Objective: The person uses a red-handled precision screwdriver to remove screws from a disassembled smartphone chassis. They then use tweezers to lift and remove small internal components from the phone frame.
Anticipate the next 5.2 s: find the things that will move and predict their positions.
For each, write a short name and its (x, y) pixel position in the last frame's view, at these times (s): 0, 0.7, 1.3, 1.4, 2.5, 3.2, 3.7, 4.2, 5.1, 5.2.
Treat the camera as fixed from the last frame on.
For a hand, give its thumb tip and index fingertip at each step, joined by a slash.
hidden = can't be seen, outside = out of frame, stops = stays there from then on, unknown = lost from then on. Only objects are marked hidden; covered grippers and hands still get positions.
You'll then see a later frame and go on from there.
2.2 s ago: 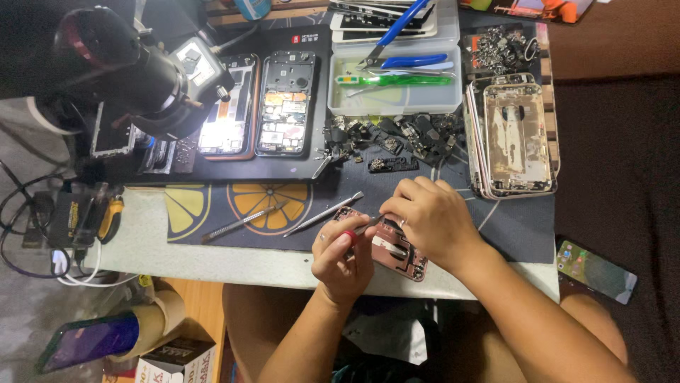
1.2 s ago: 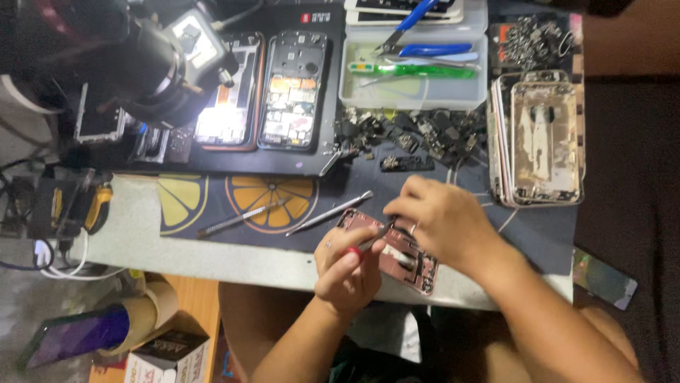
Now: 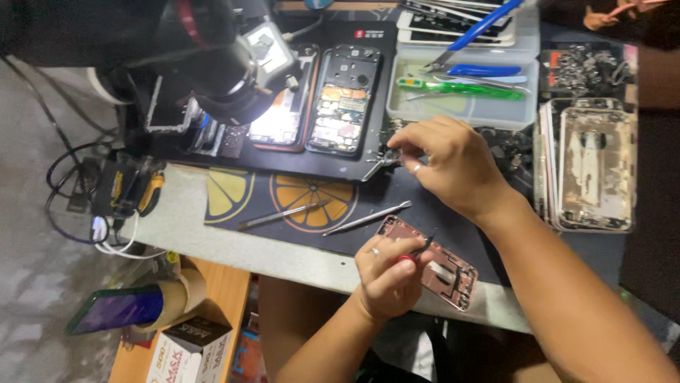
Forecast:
red-handled precision screwdriver: (414, 255) (417, 255) (408, 252) (405, 251) (422, 273) (429, 275) (426, 259) stops
left hand: (432, 252)/(407, 264) (430, 254)/(415, 264) (420, 251)/(397, 259) (418, 249)/(394, 258) (432, 268)/(417, 280) (435, 270)/(432, 282) (428, 263)/(422, 264) (450, 264)/(424, 275) (437, 259)/(415, 269) (432, 266)/(427, 266)
right hand: (406, 158)/(398, 145) (382, 152)/(382, 140) (443, 313)/(452, 246) (444, 323)/(446, 250) (451, 299)/(453, 264) (456, 301)/(453, 264) (453, 292)/(456, 268) (446, 293)/(455, 260) (447, 296)/(459, 270) (450, 298)/(458, 268)

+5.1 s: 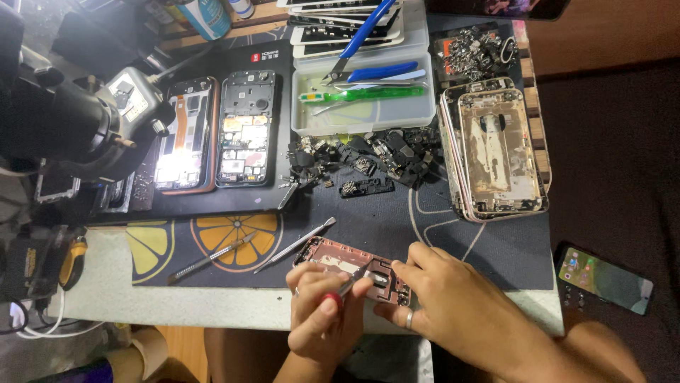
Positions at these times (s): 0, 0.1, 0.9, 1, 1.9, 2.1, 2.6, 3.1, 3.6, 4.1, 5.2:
red-handled precision screwdriver: (344, 288) (348, 286) (331, 293) (332, 292) (338, 293) stops
left hand: (363, 280)/(324, 304) (360, 287)/(336, 297) (346, 283)/(308, 305) (347, 282)/(312, 306) (353, 282)/(320, 307) (352, 282)/(321, 307) (354, 284)/(322, 308) (355, 284)/(325, 306) (356, 287)/(328, 305) (358, 286)/(320, 312) (353, 286)/(323, 309)
right hand: (383, 315)/(395, 282) (386, 316)/(394, 281) (383, 314)/(392, 280) (384, 313)/(391, 279) (383, 312)/(389, 283) (383, 312)/(389, 283) (383, 313)/(389, 282) (383, 312)/(391, 283) (384, 312)/(393, 283) (384, 314)/(380, 254) (383, 316)/(378, 260)

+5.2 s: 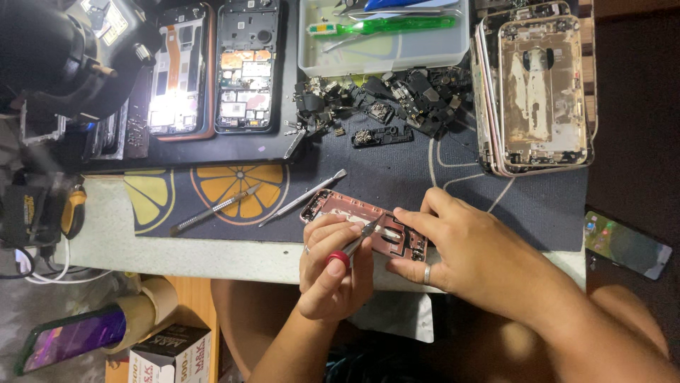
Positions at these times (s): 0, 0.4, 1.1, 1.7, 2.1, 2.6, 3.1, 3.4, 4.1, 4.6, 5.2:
red-handled precision screwdriver: (353, 246) (355, 245) (355, 249) (361, 250) (360, 250) (358, 248) (352, 258) (352, 257) (356, 257) (356, 259) (333, 273)
left hand: (367, 239)/(334, 261) (368, 238)/(336, 260) (367, 243)/(341, 260) (377, 245)/(349, 268) (376, 243)/(343, 273) (375, 243)/(340, 268) (371, 245)/(340, 277) (369, 244)/(338, 275) (372, 244)/(342, 270) (363, 253)/(348, 276) (351, 264)/(308, 297)
right hand: (397, 271)/(394, 212) (397, 271)/(394, 212) (397, 270)/(394, 211) (395, 271)/(387, 209) (394, 271)/(386, 210) (395, 273)/(391, 211) (393, 275)/(393, 210) (391, 273)/(393, 209) (395, 271)/(392, 211) (391, 272)/(383, 215) (381, 283)/(383, 218)

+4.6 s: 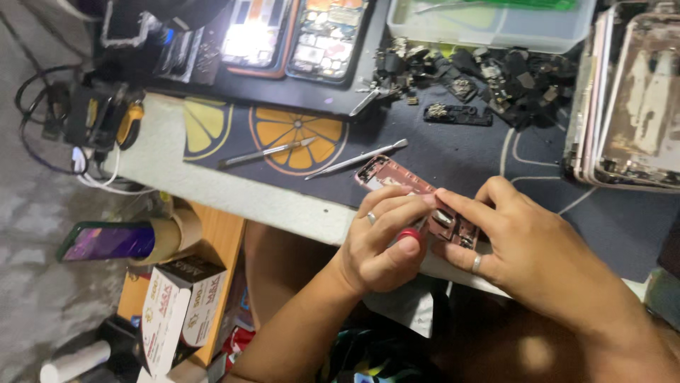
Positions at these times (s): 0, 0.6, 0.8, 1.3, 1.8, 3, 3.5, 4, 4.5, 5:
red-handled precision screwdriver: (418, 227) (395, 234) (400, 229) (405, 230) (406, 229) (449, 201) (444, 203) (439, 200) (448, 202) (433, 202)
left hand: (421, 225)/(412, 239) (407, 232)/(375, 247) (403, 225)/(383, 233) (412, 226)/(395, 236) (413, 226)/(396, 236) (422, 247)/(435, 225) (424, 249)/(432, 226) (424, 235)/(431, 211) (432, 240)/(452, 209) (426, 235)/(440, 214)
right hand: (440, 252)/(442, 195) (430, 259)/(445, 196) (428, 258)/(443, 195) (429, 255)/(442, 196) (429, 255)/(442, 196) (447, 255)/(456, 190) (458, 248)/(450, 189) (462, 253)/(448, 186) (444, 252)/(451, 186) (438, 257)/(449, 191)

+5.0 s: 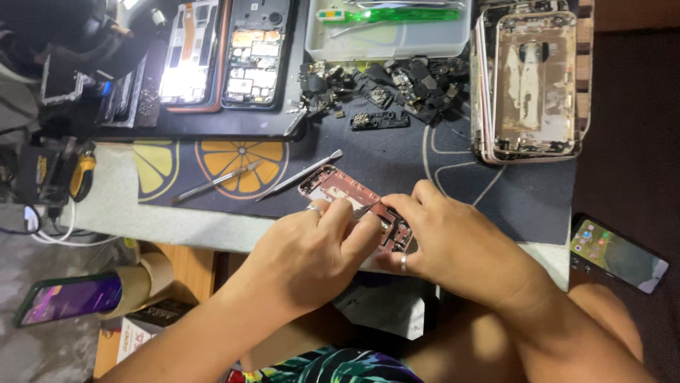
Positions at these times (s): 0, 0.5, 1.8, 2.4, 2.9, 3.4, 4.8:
red-handled precision screwdriver: (360, 213) (345, 228) (339, 219) (344, 220) (343, 222) stops
left hand: (359, 244)/(367, 223) (351, 246)/(368, 210) (344, 222)/(323, 218) (353, 220)/(333, 223) stops
right hand: (376, 263)/(380, 200) (374, 265)/(382, 199) (387, 263)/(393, 222) (388, 268)/(387, 225) (385, 264)/(388, 225) (387, 264)/(387, 222) (384, 262)/(387, 218)

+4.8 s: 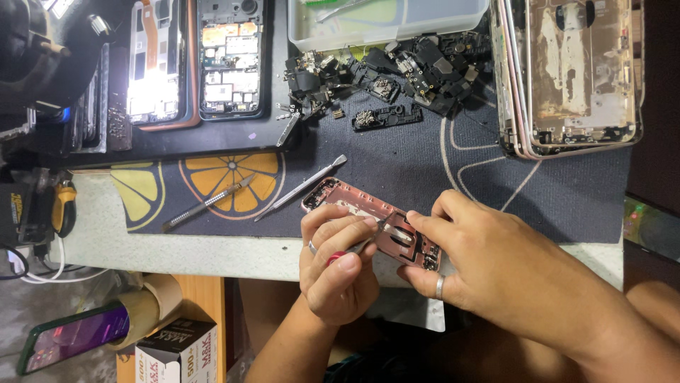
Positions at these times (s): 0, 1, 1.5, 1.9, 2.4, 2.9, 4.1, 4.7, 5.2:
red-handled precision screwdriver: (357, 248) (363, 259) (358, 263) (363, 264) stops
left hand: (369, 240)/(346, 256) (380, 255)/(343, 280) (367, 252)/(338, 284) (371, 251)/(346, 283) (367, 250)/(342, 277) (366, 252)/(347, 275) (368, 250)/(346, 276) (388, 252)/(350, 283) (375, 248)/(352, 269)

